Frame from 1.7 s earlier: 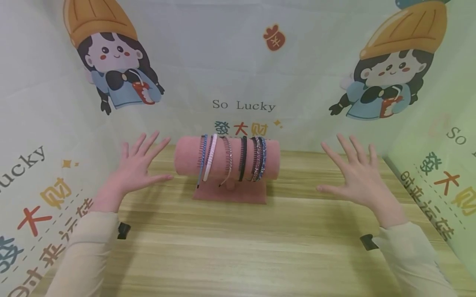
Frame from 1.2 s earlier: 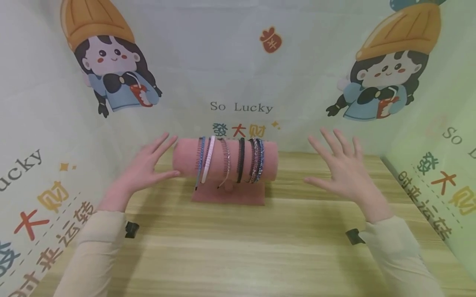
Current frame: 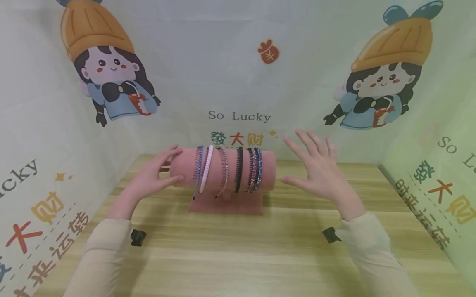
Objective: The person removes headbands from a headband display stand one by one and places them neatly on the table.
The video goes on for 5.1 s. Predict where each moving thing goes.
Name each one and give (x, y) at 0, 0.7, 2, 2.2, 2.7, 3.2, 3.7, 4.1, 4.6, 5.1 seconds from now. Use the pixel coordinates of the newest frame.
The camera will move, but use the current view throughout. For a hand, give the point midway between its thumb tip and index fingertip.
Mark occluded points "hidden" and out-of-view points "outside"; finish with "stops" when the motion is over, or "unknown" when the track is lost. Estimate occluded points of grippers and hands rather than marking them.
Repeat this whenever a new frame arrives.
right hand: (275, 158) (265, 157) (254, 154) (252, 155) (247, 156) (246, 156) (248, 158) (249, 159) stops

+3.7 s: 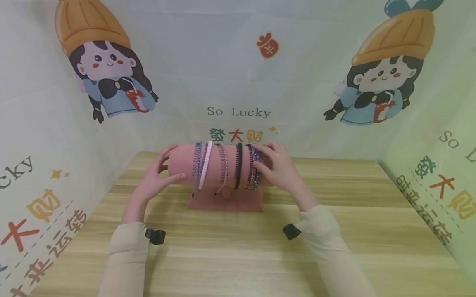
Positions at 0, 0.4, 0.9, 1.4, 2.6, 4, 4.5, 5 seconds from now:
black headband with blue rhinestones: (257, 158) (258, 158) (261, 160) (262, 158) (265, 156) (269, 154) (273, 151) (280, 143)
right hand: (247, 154) (248, 155) (249, 158) (251, 157) (257, 159) (263, 158) (269, 156) (276, 149)

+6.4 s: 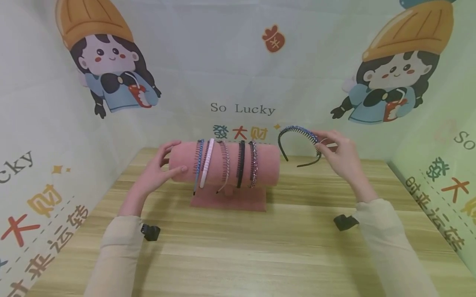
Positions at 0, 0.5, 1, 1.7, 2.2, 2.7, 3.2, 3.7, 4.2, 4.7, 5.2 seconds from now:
black headband with blue rhinestones: (303, 130) (302, 136) (303, 144) (300, 157) (299, 158) (299, 160) (300, 161) (296, 159) (294, 160) (290, 160) (292, 164)
right hand: (302, 138) (303, 140) (303, 147) (299, 159) (299, 162) (297, 165) (301, 168) (297, 166) (295, 167) (291, 167) (293, 170)

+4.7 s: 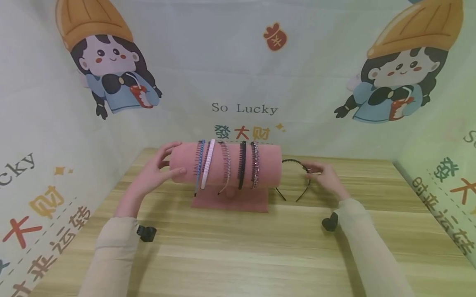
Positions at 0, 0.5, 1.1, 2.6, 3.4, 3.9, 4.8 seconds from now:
black headband with blue rhinestones: (293, 160) (294, 164) (294, 169) (292, 170) (281, 198) stops
right hand: (293, 167) (296, 171) (296, 176) (296, 176) (293, 176) (296, 169) (296, 144)

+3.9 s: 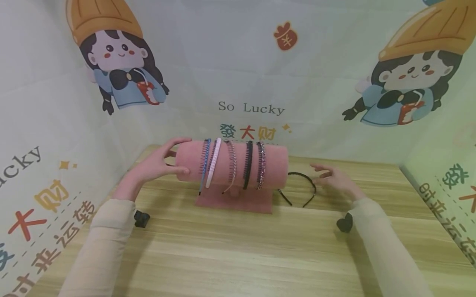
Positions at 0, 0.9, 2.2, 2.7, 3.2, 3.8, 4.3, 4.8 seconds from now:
right hand: (301, 171) (302, 146) (274, 138) (257, 147) (255, 151) (252, 157) (251, 161) (250, 163)

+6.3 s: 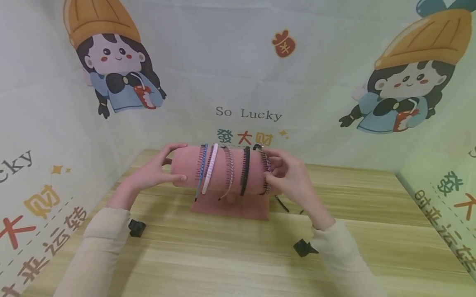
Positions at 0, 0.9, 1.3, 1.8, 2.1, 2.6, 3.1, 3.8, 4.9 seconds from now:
black headband with purple rhinestones: (266, 163) (275, 159) (279, 153) (285, 150) (290, 148) (301, 146) (306, 144) (311, 141) (316, 140)
right hand: (257, 161) (263, 157) (265, 151) (269, 148) (274, 146) (285, 146) (292, 146) (297, 143) (302, 143)

